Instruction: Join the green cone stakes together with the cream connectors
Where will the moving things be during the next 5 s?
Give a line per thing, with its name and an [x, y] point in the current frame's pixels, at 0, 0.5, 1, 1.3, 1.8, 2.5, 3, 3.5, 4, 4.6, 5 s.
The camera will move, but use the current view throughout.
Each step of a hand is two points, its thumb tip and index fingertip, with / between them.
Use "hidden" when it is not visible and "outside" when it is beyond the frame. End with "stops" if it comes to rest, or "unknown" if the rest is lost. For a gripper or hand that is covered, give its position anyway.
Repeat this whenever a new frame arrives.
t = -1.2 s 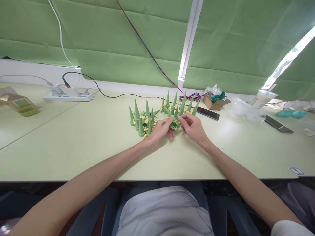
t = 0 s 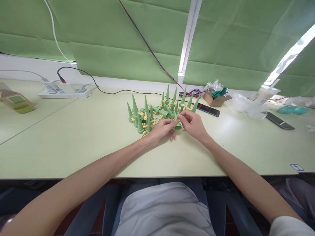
green cone stake: [177, 123] [176, 118] [172, 118] [173, 119] [172, 119] [172, 120] [174, 114] [175, 120] [178, 122] [176, 124] [176, 120]
left hand: [182, 120]/[178, 127] [182, 121]/[176, 124] [180, 123]/[176, 123] [178, 124]/[176, 125] [176, 122]/[173, 124] [175, 123]/[177, 121] [174, 115]/[170, 116] [176, 112]/[172, 124] [180, 118]/[172, 124] [181, 123]/[173, 126] [180, 122]/[172, 124]
right hand: [178, 115]/[180, 121] [177, 114]/[180, 121] [175, 116]/[179, 122] [175, 115]/[179, 122] [176, 115]/[181, 124] [175, 114]/[182, 124] [181, 109]/[186, 120] [179, 112]/[184, 123] [179, 112]/[185, 122] [176, 115]/[183, 125] [178, 112]/[184, 125]

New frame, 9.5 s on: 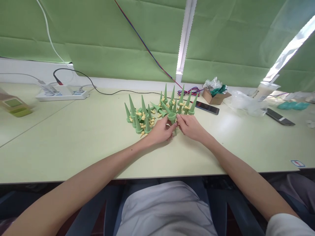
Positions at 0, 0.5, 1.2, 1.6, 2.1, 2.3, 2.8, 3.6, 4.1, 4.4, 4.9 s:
green cone stake: [172, 121] [173, 120] [173, 120] [172, 118] [169, 115] [169, 116] [170, 117] [170, 119] stops
left hand: [179, 124]/[175, 124] [179, 124]/[175, 124] [181, 125]/[177, 124] [181, 122]/[176, 122] [179, 116]/[172, 113] [180, 117]/[172, 113] [181, 119]/[174, 115] [179, 125]/[173, 114] [178, 127]/[172, 115] [177, 128]/[174, 116] [175, 130]/[172, 116]
right hand: [176, 115]/[181, 126] [176, 115]/[181, 126] [176, 113]/[182, 128] [176, 112]/[182, 125] [173, 115]/[177, 122] [174, 115]/[178, 123] [174, 115]/[179, 124] [170, 122]/[179, 127] stops

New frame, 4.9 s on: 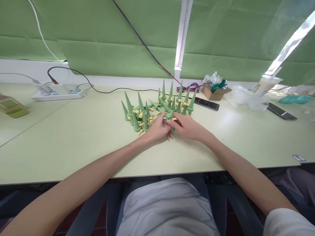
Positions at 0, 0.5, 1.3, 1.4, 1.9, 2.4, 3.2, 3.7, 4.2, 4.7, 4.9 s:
green cone stake: [170, 118] [170, 116] [169, 114] [169, 114] [169, 113] [171, 113] [173, 108] [171, 118] stops
cream connector: [174, 119] [175, 118] [174, 116] [174, 116] [174, 115] [175, 116] [178, 112] [177, 115] stops
left hand: [174, 127]/[171, 113] [180, 124]/[171, 117] [180, 117]/[170, 115] [180, 118]/[170, 115] [178, 117]/[170, 113] [178, 119]/[171, 113] [176, 116]/[170, 115] [175, 115]/[174, 121] [175, 111]/[173, 118] [177, 114]/[171, 114] [175, 112]/[169, 113]
right hand: [168, 121]/[177, 126] [170, 117]/[179, 124] [173, 109]/[179, 122] [174, 109]/[179, 123] [175, 107]/[180, 123] [175, 106]/[180, 124] [179, 104]/[179, 120] [177, 107]/[180, 121] [174, 111]/[180, 123] stops

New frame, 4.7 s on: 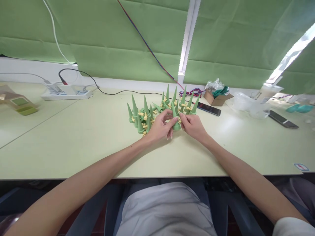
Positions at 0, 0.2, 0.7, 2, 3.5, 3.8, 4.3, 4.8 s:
left hand: [181, 117]/[175, 118] [179, 115]/[173, 116] [181, 121]/[179, 116] [181, 120]/[173, 119] [179, 123]/[178, 121] [177, 125]/[183, 123] [175, 124]/[182, 124] [181, 123]/[178, 124]
right hand: [179, 113]/[185, 129] [178, 114]/[182, 128] [180, 112]/[185, 126] [182, 110]/[182, 123] [179, 113]/[187, 128] [179, 114]/[188, 129] [178, 115]/[185, 127] [177, 115]/[184, 126]

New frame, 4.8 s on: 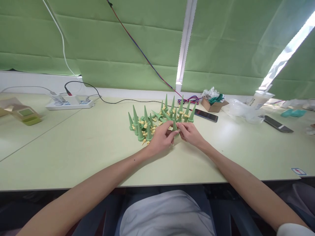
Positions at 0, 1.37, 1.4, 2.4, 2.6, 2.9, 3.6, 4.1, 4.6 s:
left hand: [179, 131]/[177, 131] [177, 124]/[172, 129] [177, 124]/[171, 129] [179, 128]/[176, 126] [179, 128]/[176, 127] [177, 128]/[175, 128] [177, 131]/[175, 130] [176, 132]/[176, 131] [177, 132]/[176, 133]

